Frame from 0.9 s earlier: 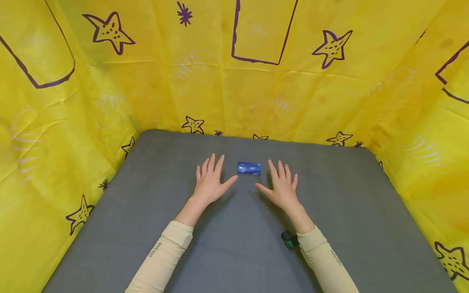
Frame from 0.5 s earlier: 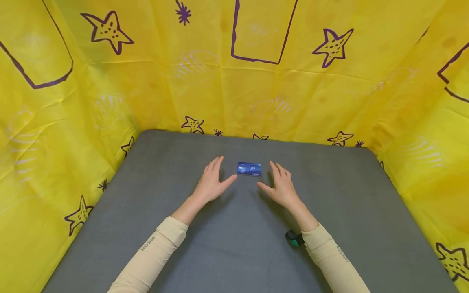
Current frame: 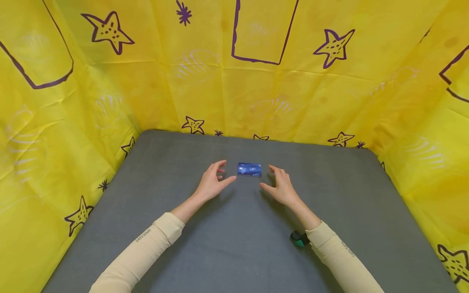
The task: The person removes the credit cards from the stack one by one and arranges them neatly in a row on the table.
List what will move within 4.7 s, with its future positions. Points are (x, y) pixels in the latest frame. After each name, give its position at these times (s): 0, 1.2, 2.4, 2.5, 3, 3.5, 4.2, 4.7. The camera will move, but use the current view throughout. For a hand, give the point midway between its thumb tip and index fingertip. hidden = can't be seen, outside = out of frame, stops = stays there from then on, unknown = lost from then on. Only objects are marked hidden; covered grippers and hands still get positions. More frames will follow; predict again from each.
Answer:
left hand: (228, 170) (235, 174) (239, 170) (239, 170) (239, 170) (239, 169) (238, 169) (232, 174)
right hand: (263, 176) (260, 174) (257, 172) (257, 172) (256, 171) (257, 171) (256, 172) (250, 176)

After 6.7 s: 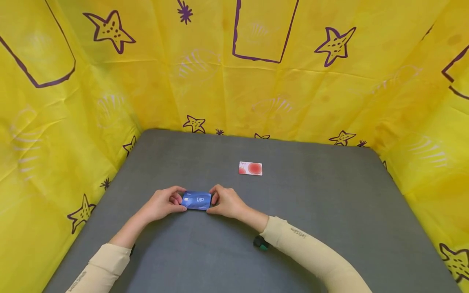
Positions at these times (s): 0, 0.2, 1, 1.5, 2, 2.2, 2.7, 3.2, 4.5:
blue credit card: (196, 200) (191, 201) (183, 200) stops
left hand: (182, 202) (176, 203) (169, 203) (169, 202) (170, 201) (170, 201) (170, 201) (170, 201) (216, 198)
right hand: (205, 204) (199, 206) (192, 206) (192, 204) (193, 204) (193, 203) (193, 204) (195, 204) (229, 202)

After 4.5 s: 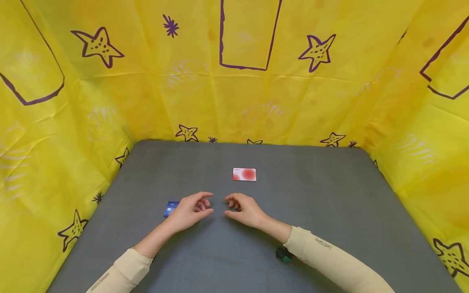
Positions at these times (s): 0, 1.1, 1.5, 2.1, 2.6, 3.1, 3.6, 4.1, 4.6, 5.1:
left hand: (209, 205) (230, 202) (232, 197) (232, 187) (231, 180) (232, 176) stops
right hand: (222, 208) (247, 201) (251, 195) (253, 186) (251, 180) (251, 177) stops

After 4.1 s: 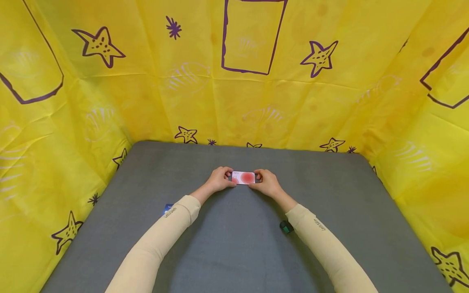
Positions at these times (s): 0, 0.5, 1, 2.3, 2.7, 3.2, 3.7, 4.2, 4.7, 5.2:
red and white credit card: (243, 177) (243, 177) (244, 177) (243, 181) (242, 184) (237, 190) (233, 197) (227, 204) (219, 210) (211, 214)
left hand: (232, 179) (232, 179) (232, 178) (231, 181) (230, 185) (225, 192) (220, 199) (213, 207) (204, 213) (197, 216)
right hand: (249, 180) (249, 181) (250, 180) (250, 183) (248, 187) (245, 193) (240, 201) (235, 208) (227, 214) (220, 217)

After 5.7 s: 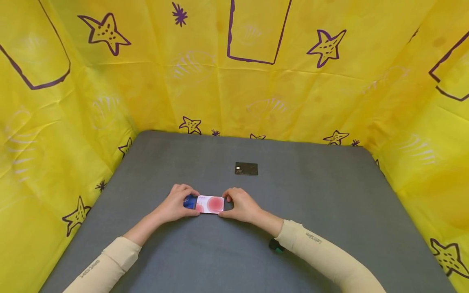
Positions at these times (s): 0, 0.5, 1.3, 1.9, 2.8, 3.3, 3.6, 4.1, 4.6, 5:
left hand: (195, 206) (194, 205) (193, 204) (196, 205) (217, 197) (228, 192) (232, 188) (235, 180) (235, 174) (235, 171)
right hand: (218, 209) (217, 208) (217, 207) (218, 206) (228, 199) (238, 195) (245, 190) (252, 181) (255, 175) (254, 172)

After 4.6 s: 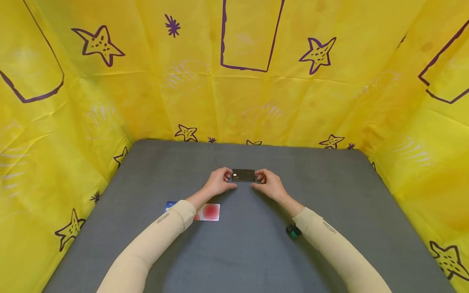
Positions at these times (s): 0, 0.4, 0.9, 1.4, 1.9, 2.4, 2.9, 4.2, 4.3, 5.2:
black credit card: (243, 175) (244, 175) (244, 175) (244, 174) (244, 175) (244, 174) (244, 174) (243, 181) (243, 182) (242, 192)
left hand: (232, 181) (232, 177) (233, 176) (233, 176) (233, 176) (233, 175) (233, 175) (232, 182) (232, 183) (230, 194)
right hand: (251, 180) (251, 178) (250, 177) (249, 177) (249, 177) (250, 176) (250, 176) (250, 183) (250, 184) (249, 195)

